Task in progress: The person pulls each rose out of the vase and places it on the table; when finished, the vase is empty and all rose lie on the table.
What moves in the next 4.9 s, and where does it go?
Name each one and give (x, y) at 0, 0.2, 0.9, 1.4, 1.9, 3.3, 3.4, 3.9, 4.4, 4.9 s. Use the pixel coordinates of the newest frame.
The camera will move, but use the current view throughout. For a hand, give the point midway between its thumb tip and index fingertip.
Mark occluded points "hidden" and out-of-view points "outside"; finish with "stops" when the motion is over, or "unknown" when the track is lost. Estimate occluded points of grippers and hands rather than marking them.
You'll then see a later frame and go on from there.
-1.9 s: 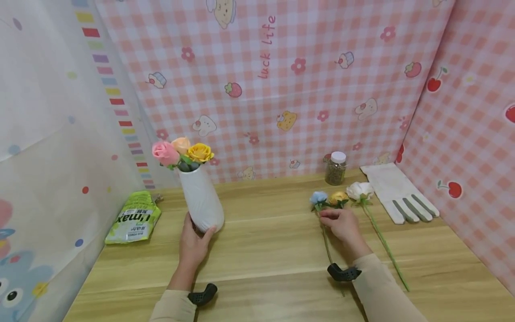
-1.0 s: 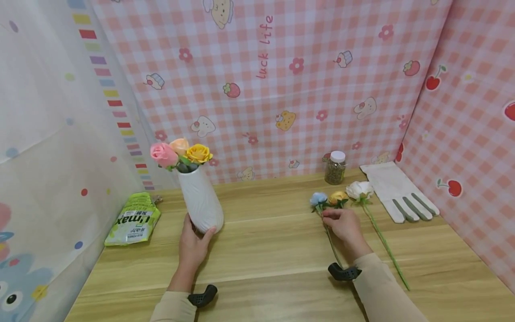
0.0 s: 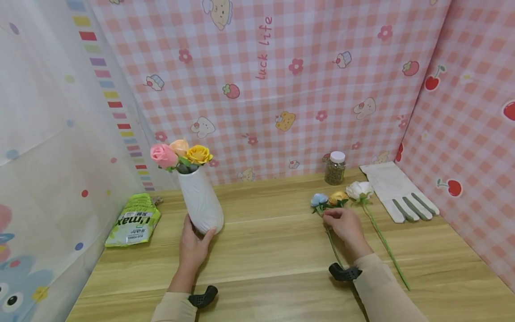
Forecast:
yellow rose: (198, 157) (198, 157) (198, 157) (198, 157) (200, 157) (196, 147) (198, 146) (206, 141) (217, 138) (228, 134)
right hand: (320, 212) (322, 206) (260, 186) (207, 176) (196, 166) (194, 161) (195, 160) (200, 154) (207, 149) (217, 140)

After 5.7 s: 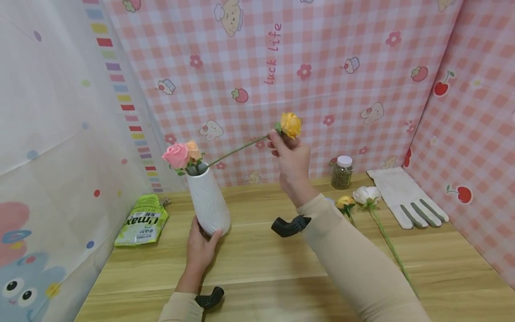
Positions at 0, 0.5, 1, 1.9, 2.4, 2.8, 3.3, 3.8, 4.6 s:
yellow rose: (288, 126) (325, 135) (314, 173) (300, 202) (303, 207) stops
right hand: (270, 132) (306, 144) (306, 184) (298, 213) (301, 216) (303, 218) (306, 229) (307, 230) (307, 218)

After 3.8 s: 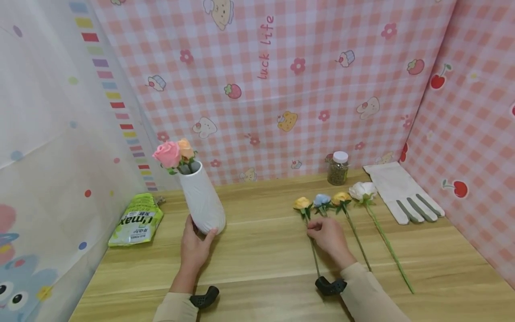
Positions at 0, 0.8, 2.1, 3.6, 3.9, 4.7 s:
pink rose: (168, 156) (168, 156) (170, 156) (189, 144) (197, 143) (205, 127)
right hand: (303, 227) (303, 215) (184, 172) (192, 167) (195, 167) (197, 150)

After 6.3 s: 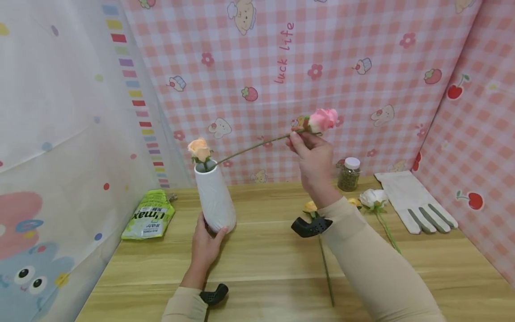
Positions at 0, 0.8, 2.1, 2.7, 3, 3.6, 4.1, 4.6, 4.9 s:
pink rose: (320, 122) (337, 151) (291, 200) (292, 207) stops
right hand: (289, 132) (319, 169) (290, 215) (288, 222) (289, 222) (290, 230) stops

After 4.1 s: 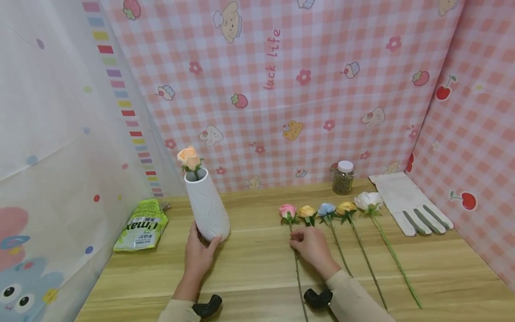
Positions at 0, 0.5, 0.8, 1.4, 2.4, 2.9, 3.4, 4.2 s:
peach rose: (189, 160) (189, 160) (189, 160) (189, 160) (191, 160) (179, 167) (182, 171) (179, 156)
right hand: (287, 235) (286, 236) (287, 236) (268, 215) (198, 166) (187, 173) (187, 182) (186, 169)

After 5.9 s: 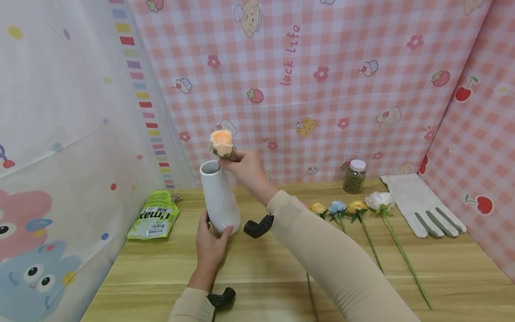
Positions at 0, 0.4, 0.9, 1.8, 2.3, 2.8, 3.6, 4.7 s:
peach rose: (222, 144) (228, 139) (246, 128) (318, 113) (333, 139) (288, 183) (281, 198) (280, 214)
right hand: (220, 159) (222, 153) (232, 143) (292, 126) (313, 153) (281, 198) (280, 214) (281, 224)

